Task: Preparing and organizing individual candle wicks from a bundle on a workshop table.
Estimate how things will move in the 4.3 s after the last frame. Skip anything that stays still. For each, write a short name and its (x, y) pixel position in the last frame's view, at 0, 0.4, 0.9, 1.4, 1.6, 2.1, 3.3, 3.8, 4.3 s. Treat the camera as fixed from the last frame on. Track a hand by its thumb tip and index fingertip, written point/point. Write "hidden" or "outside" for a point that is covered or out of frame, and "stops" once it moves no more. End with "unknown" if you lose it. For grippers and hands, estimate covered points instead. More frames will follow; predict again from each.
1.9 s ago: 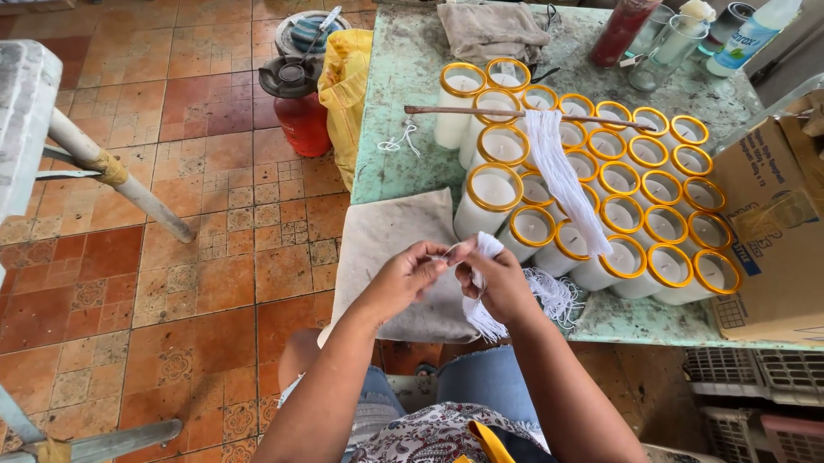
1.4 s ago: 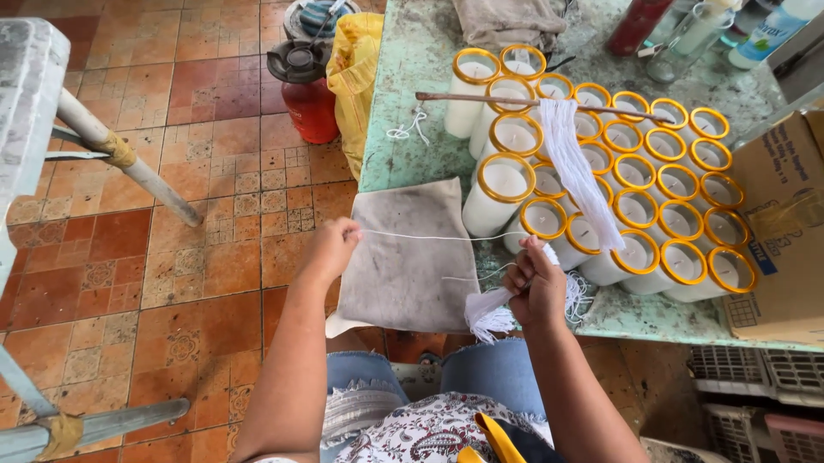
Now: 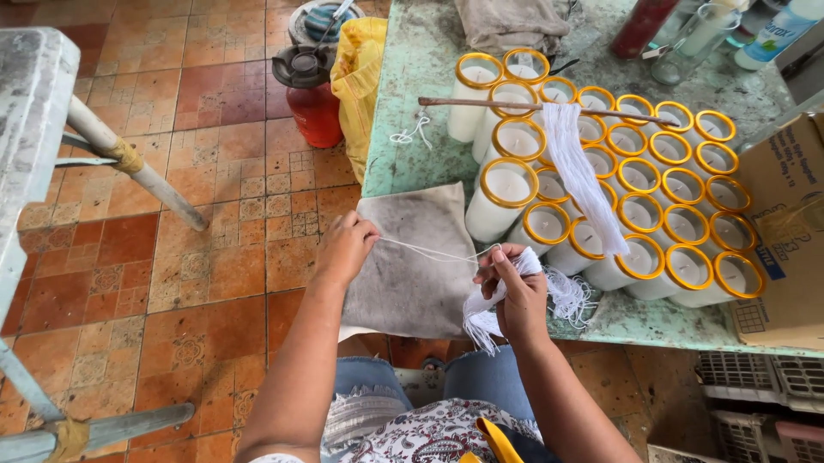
looped bundle of white wicks: (502, 286) (576, 266) (505, 269) (456, 300) (482, 281) (493, 277) (671, 295) (569, 309) (570, 288)
tangled pile of loose white wicks: (568, 296) (568, 296) (568, 296) (568, 296) (568, 296) (568, 296) (568, 296) (555, 284) (544, 287)
single white wick string: (431, 253) (454, 234) (462, 262) (432, 274) (451, 253) (458, 252) hidden hidden hidden
single white wick string: hidden hidden hidden hidden hidden hidden hidden (523, 273) (242, 146)
left hand: (377, 239)/(374, 239) (374, 235)/(370, 231) (466, 264)/(472, 259) (456, 278)/(457, 279) (445, 256)/(445, 253) (456, 258)/(454, 256) (509, 260)/(509, 258) (518, 270)/(514, 268) (312, 131)/(311, 133)
right hand: (499, 252)/(496, 253) (550, 241)/(546, 247) (472, 261)/(469, 262) (443, 278)/(432, 273) (462, 261)/(459, 263) (467, 259)/(468, 250) (616, 297)/(620, 267) (552, 314)/(555, 296) (533, 299)/(531, 275)

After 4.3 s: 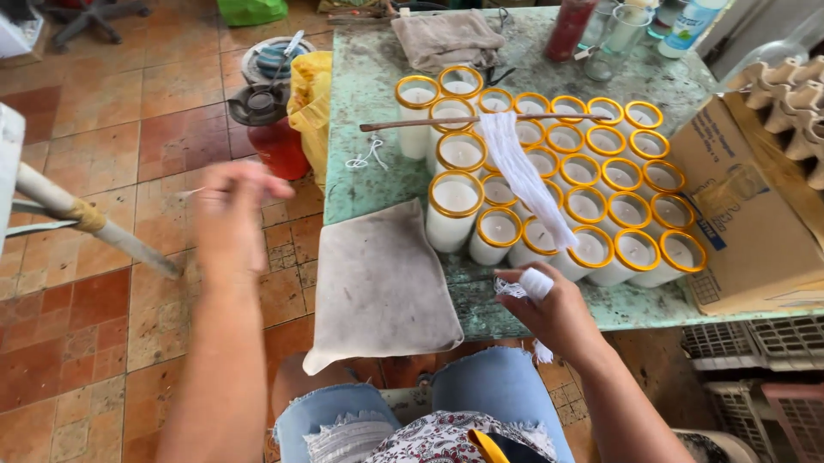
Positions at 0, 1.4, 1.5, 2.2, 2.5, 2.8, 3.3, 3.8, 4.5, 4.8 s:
looped bundle of white wicks: (536, 286) (485, 291) (489, 292) (477, 290) (534, 252) (435, 248) (446, 244) (425, 260) (434, 241) (434, 238)
tangled pile of loose white wicks: (510, 288) (532, 296) stops
single white wick string: (193, 193) (411, 271) (412, 266) (406, 260) (414, 235) (396, 248) (399, 241) (394, 226) (397, 228) (400, 230)
left hand: (263, 169)/(262, 172) (358, 280)/(360, 276) (362, 282)/(362, 282) (359, 246)/(356, 245) (345, 235)/(340, 234) (391, 235)/(410, 223) (395, 246)/(396, 247) (387, 229)/(386, 224) (393, 234)/(390, 235) (396, 235)/(394, 234)
right hand: (503, 302)/(498, 278) (486, 256)/(482, 260) (492, 255)/(489, 257) (466, 267)/(463, 271) (501, 235)/(505, 236) (409, 253)/(403, 252) (411, 238)/(413, 238) (397, 237)/(399, 233) (403, 230)/(404, 226) (411, 219)/(411, 228)

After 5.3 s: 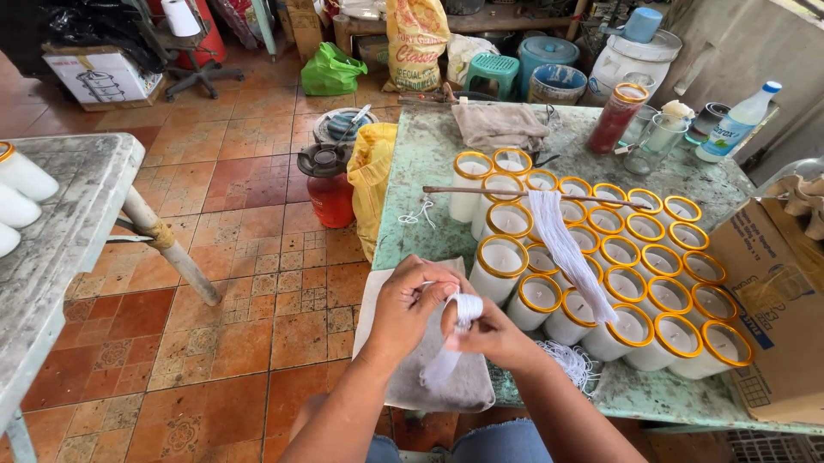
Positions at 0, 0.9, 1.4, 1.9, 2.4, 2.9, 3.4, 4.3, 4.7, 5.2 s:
looped bundle of white wicks: (457, 328) (617, 386) (580, 374) (560, 346) (491, 356) (528, 365) (525, 367) (570, 345) (526, 345) (501, 337)
tangled pile of loose white wicks: (566, 364) (566, 364) (559, 363) (545, 348) (559, 367) stops
single white wick string: hidden hidden (530, 338) (323, 241) (439, 305) (452, 327) (454, 317) (487, 302) (443, 333) (455, 333)
left hand: (452, 283)/(455, 280) (523, 351)/(524, 348) (518, 331)/(518, 325) (372, 245)/(371, 257) (395, 282)/(393, 289) (386, 319)/(389, 318) (398, 298)/(400, 295) (410, 286)/(408, 287) (421, 291)/(427, 285) (453, 339)/(449, 337)
right hand: (446, 347)/(451, 340) (584, 390)/(581, 370) (561, 377)/(573, 363) (519, 356)/(517, 326) (478, 324)/(476, 324) (525, 323)/(520, 325) (520, 332)/(520, 331) (556, 318)/(554, 318) (493, 345)/(497, 339) (462, 338)/(462, 336)

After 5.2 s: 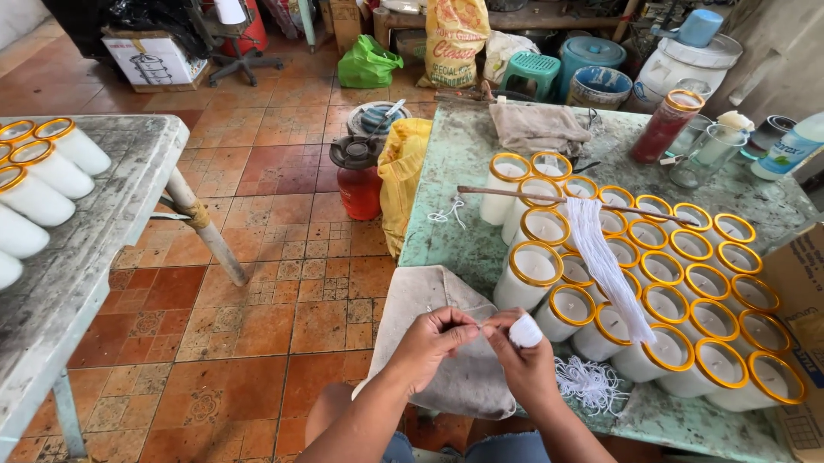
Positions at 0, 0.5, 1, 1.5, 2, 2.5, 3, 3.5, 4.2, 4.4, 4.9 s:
looped bundle of white wicks: (525, 333) (498, 351) (512, 331) (518, 331) (491, 351) (701, 389) (605, 390) (554, 351) (580, 361) (599, 368) (602, 371)
tangled pile of loose white wicks: (587, 383) (587, 383) (587, 383) (587, 383) (587, 383) (587, 383) (578, 368) (512, 329) (533, 334) (547, 350) (547, 351)
flat square grey cloth: (438, 341) (438, 341) (438, 341) (438, 341) (438, 341) (452, 342) (466, 331) (456, 321) stops
single white wick string: hidden hidden hidden hidden hidden hidden hidden hidden (437, 295) (455, 342) (476, 355)
left hand: (476, 331)/(472, 329) (469, 314)/(469, 311) (482, 321)/(479, 321) (486, 317)/(482, 315) (488, 307)/(490, 305) (463, 306)/(455, 292) (474, 286)/(481, 266) (483, 317)/(485, 322) (371, 261)/(367, 264) (292, 238)/(292, 243) (476, 358)/(480, 345)
right hand: (486, 331)/(485, 329) (479, 323)/(479, 325) (485, 317)/(483, 317) (493, 311)/(493, 319) (491, 360)/(492, 354) (697, 383)/(717, 319) (582, 392)/(600, 374) (533, 342)/(520, 326) (559, 352)/(556, 345) (579, 363)/(574, 356) (578, 363)/(581, 358)

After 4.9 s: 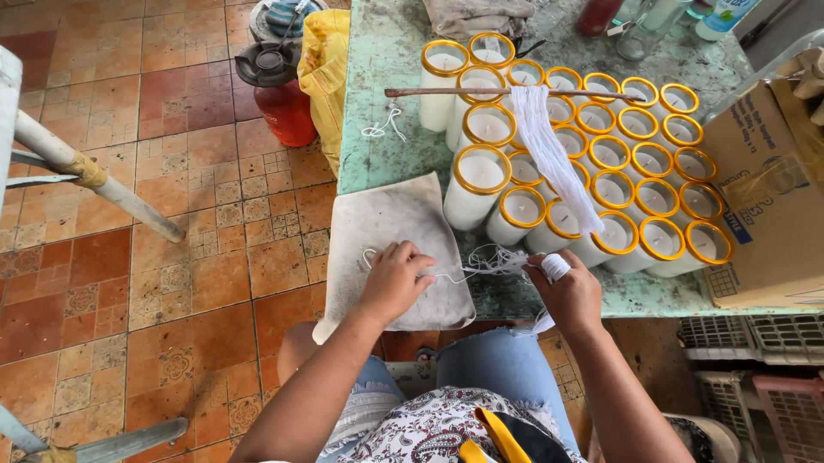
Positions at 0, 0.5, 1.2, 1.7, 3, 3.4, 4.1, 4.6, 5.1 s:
looped bundle of white wicks: (554, 270) (577, 273) (496, 290) (486, 282) (519, 316) (529, 309) (510, 293) (535, 230) (470, 245)
tangled pile of loose white wicks: (500, 262) (527, 265) (545, 275) stops
single white wick string: (431, 275) (332, 207) (437, 264) (447, 275) (444, 265) (442, 252) (427, 255) (419, 225) (426, 246)
left hand: (431, 279)/(433, 265) (266, 187)/(272, 195) (419, 250)/(419, 244) (457, 270)/(457, 264) (405, 241)/(407, 241) (395, 226)/(394, 227) (368, 242)/(360, 242) (360, 236)/(354, 230) (423, 248)/(433, 245)
right hand: (531, 267)/(534, 261) (555, 269)/(568, 264) (474, 283)/(475, 285) (454, 282)/(453, 255) (518, 273)/(514, 274) (536, 269)/(531, 271) (502, 266)/(500, 266) (489, 223)/(488, 220) (432, 244)/(431, 243)

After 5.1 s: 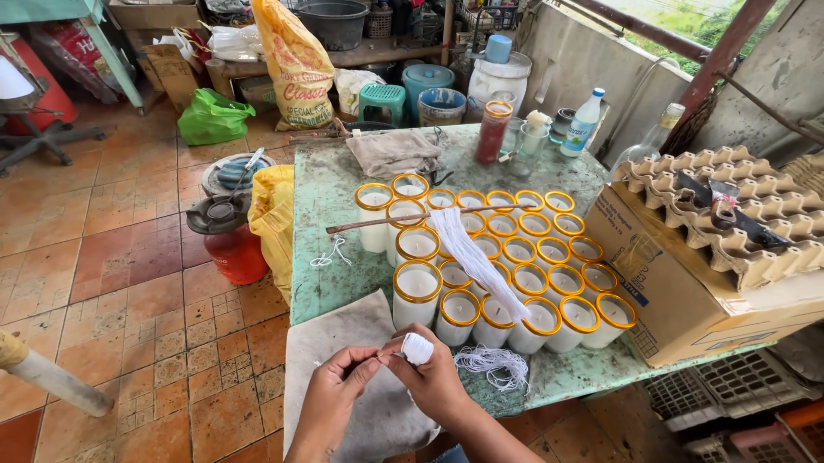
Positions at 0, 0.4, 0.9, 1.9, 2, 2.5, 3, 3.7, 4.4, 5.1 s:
looped bundle of white wicks: (416, 349) (399, 391) (410, 355) (391, 388) (400, 388) (580, 353) (474, 341) (407, 380) (409, 373) (444, 285)
tangled pile of loose white wicks: (493, 367) (493, 367) (493, 367) (493, 367) (493, 367) (498, 369) (372, 369) (356, 382) (359, 382) (379, 380)
flat square grey cloth: (354, 367) (354, 367) (354, 367) (354, 367) (354, 367) (354, 367) (354, 367) (356, 391) (355, 375) (346, 381)
single white wick string: (379, 358) (398, 374) (377, 355) (375, 364) (382, 367) hidden hidden hidden hidden hidden
left hand: (376, 360)/(386, 355) (395, 372)/(401, 370) (370, 359)/(369, 355) (369, 358)/(371, 355) (377, 361)/(378, 359) (491, 371)/(484, 350) (343, 339)/(339, 341) (340, 333)/(353, 310) (365, 330)/(363, 321) (392, 335)/(392, 316)
right hand: (383, 355)/(381, 353) (381, 364)/(386, 373) (384, 353)/(380, 354) (388, 382)/(372, 355) (372, 423)/(369, 412) (569, 328)/(631, 297) (443, 335)/(439, 321) (381, 404)/(380, 388) (381, 397)/(380, 373) (403, 317)/(431, 257)

